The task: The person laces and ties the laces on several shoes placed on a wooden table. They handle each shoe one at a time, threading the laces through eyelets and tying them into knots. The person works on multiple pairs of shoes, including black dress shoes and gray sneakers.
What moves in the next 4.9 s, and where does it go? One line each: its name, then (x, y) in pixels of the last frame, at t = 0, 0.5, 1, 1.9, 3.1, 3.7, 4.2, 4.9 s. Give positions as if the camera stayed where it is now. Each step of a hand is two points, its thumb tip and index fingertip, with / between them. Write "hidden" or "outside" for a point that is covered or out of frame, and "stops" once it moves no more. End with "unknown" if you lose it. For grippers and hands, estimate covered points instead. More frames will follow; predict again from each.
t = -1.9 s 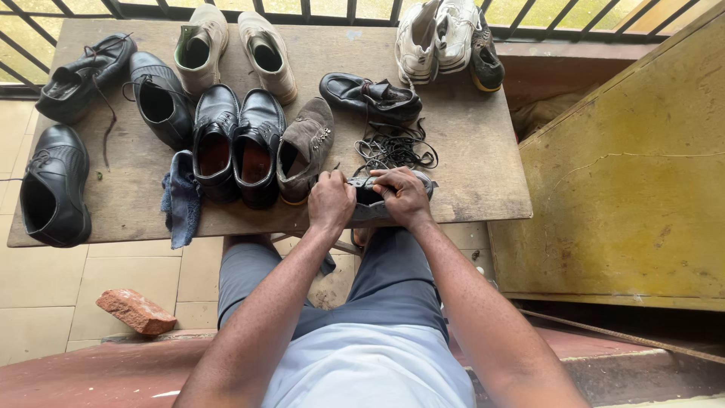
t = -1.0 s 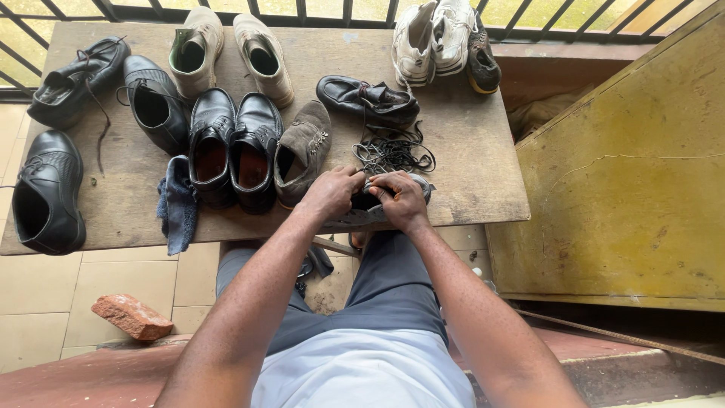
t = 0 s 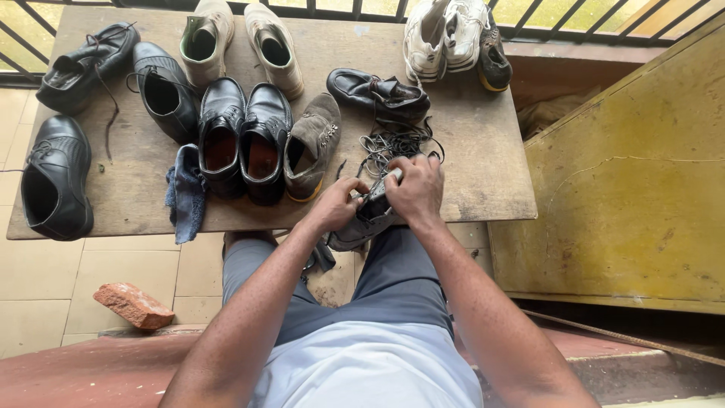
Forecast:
gray sneaker: (375, 209) (374, 210) (375, 209) (383, 189) (375, 190) (378, 189) (376, 186) (386, 181)
black shoelace of the gray sneaker: (362, 215) (362, 217) (362, 219) (376, 203) (363, 195) (353, 192) (362, 205) (354, 203)
left hand: (361, 202)/(364, 190) (362, 204)/(365, 200) (352, 193)/(354, 191) (363, 191)/(359, 186) (343, 185)/(336, 182) (334, 189)/(340, 189) (361, 191)/(358, 188) (327, 187)/(324, 180)
right hand: (394, 178)/(394, 171) (378, 205)/(372, 200) (385, 190)/(385, 176) (386, 182)/(374, 176) (379, 177)/(375, 176) (378, 184)/(383, 185) (370, 198)/(372, 197) (374, 197)/(381, 195)

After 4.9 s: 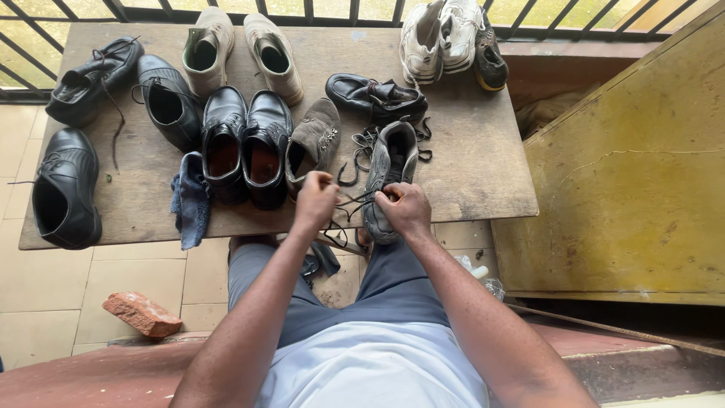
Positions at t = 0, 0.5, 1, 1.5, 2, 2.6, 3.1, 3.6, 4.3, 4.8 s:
gray sneaker: (389, 179) (390, 179) (391, 179) (392, 179) (392, 179) (384, 180) (378, 188) (377, 190) (372, 191) (371, 188)
black shoelace of the gray sneaker: (358, 202) (375, 193) (372, 193) (373, 196) (375, 198) (378, 197) (363, 208) (369, 204) stops
left hand: (332, 186)/(329, 180) (363, 184)/(358, 186) (357, 183)/(347, 162) (348, 183)/(345, 187) (352, 183)/(336, 163) (368, 183)/(367, 182) (359, 185)/(359, 177) (360, 187)/(360, 178) (350, 180)/(351, 175) (347, 178)/(347, 174)
right hand: (377, 195)/(385, 193) (389, 193)/(391, 193) (389, 193)/(392, 191) (392, 191)/(396, 194) (398, 187)/(397, 183) (394, 191)/(394, 185) (372, 197)/(371, 198) (391, 186)/(386, 180) (397, 182)/(387, 186) (381, 195)/(394, 199)

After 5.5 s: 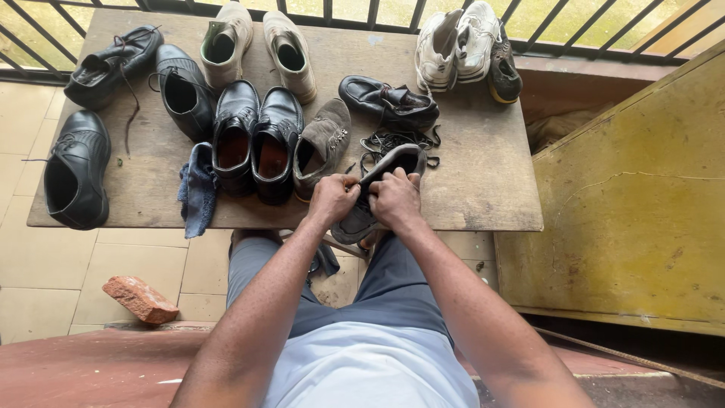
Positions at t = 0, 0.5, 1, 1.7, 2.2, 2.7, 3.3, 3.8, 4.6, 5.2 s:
black shoelace of the gray sneaker: (365, 206) (381, 199) (365, 208) (418, 193) (380, 209) (378, 213) (376, 219) (379, 220) (385, 221) (391, 225)
left hand: (359, 186)/(360, 182) (355, 189)/(358, 182) (358, 190)/(360, 183) (364, 192)/(363, 176) (371, 213)/(370, 205) (366, 216)/(373, 205) (364, 225)/(369, 221) (377, 220)/(379, 218) (383, 208)/(384, 208) (380, 207)/(382, 202)
right hand: (368, 197)/(369, 192) (434, 171)/(426, 170) (368, 199)/(370, 196) (436, 117)/(427, 115) (389, 204)/(387, 190) (388, 185)/(395, 179) (384, 204)/(383, 199) (385, 206)/(383, 197) (386, 208)/(385, 213) (403, 207)/(411, 218)

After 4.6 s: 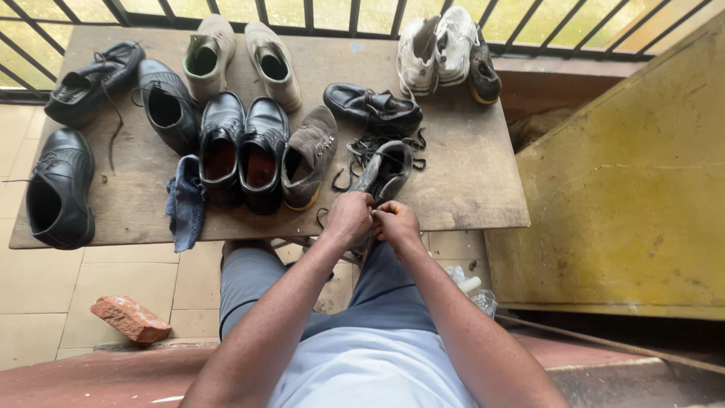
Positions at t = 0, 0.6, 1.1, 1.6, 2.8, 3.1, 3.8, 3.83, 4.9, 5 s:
black shoelace of the gray sneaker: (373, 221) (379, 224) (387, 222) (403, 203) (371, 209) (333, 179) (353, 218) (354, 219) (353, 205) (353, 204)
left hand: (371, 208)/(371, 208) (368, 207)/(369, 203) (364, 205)/(365, 201) (366, 203)/(367, 195) (366, 193)/(375, 197) (308, 151)/(315, 147) (356, 208)/(347, 209) (355, 208)/(346, 208) (357, 215)/(348, 213) (357, 216)/(349, 214)
right hand: (373, 209)/(373, 213) (389, 206)/(398, 216) (398, 200)/(399, 200) (425, 204)/(422, 209) (367, 186)/(372, 189) (369, 204)/(372, 199) (362, 215)/(361, 210) (363, 213)/(362, 207) (364, 207)/(364, 205) (366, 214)/(366, 208)

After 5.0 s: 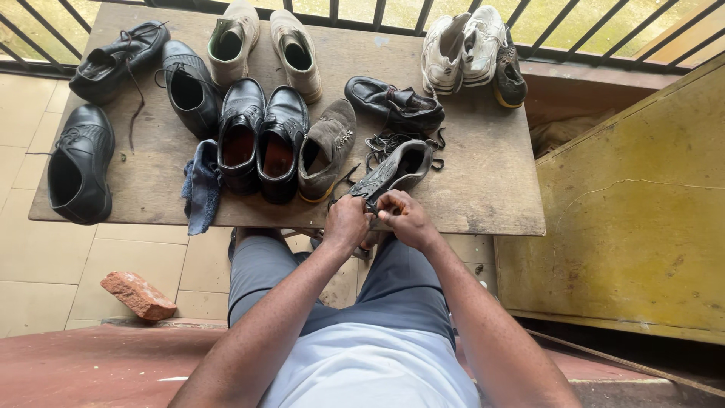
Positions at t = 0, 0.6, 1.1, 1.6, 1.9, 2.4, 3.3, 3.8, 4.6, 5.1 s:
black shoelace of the gray sneaker: (369, 204) (364, 204) (369, 202) (372, 198) (372, 199) (360, 209) (368, 212) (344, 186) (358, 214) (374, 215)
left hand: (372, 216)/(364, 214) (367, 216)/(358, 214) (365, 199)/(357, 193) (367, 197)/(368, 188) (369, 197)/(369, 188) (362, 191)/(359, 190) (365, 182)/(371, 176) (381, 207)/(378, 201) (372, 205)/(376, 199) (368, 187)/(376, 173)
right hand: (381, 215)/(382, 209) (373, 203)/(373, 201) (375, 201)/(370, 204) (381, 200)/(379, 207) (380, 199)/(374, 204) (374, 189)/(374, 200) (394, 202)/(390, 195) (398, 212)/(391, 205) stops

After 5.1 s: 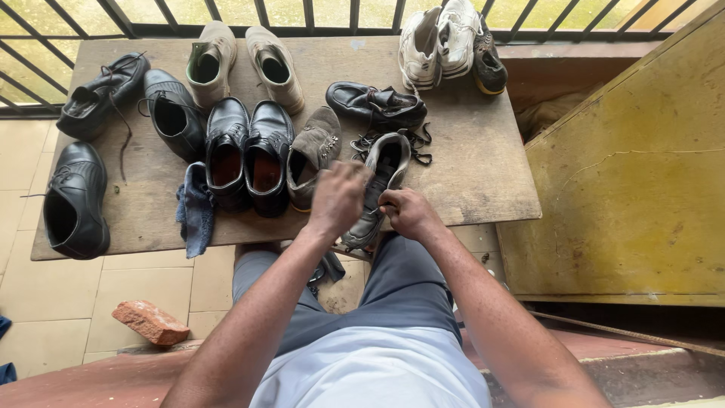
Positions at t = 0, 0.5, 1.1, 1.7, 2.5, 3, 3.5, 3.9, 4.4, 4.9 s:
black shoelace of the gray sneaker: (362, 215) (356, 213) (330, 185) (350, 197) (333, 188) (332, 191) (336, 182) (331, 190) (351, 205) (369, 211)
left hand: (353, 188)/(360, 173) (348, 187)/(343, 182) (367, 212)/(371, 208) (341, 187)/(341, 175) (366, 210)/(360, 203) (319, 151)/(315, 147) (356, 202)/(348, 201) stops
right hand: (382, 208)/(381, 205) (392, 207)/(383, 206) (390, 207)/(385, 203) (377, 207)/(376, 204) (379, 212)/(372, 205) (376, 212)/(373, 207) (372, 210)/(370, 205) (370, 205)/(366, 198) (359, 201)/(359, 204) (384, 207)/(380, 209)

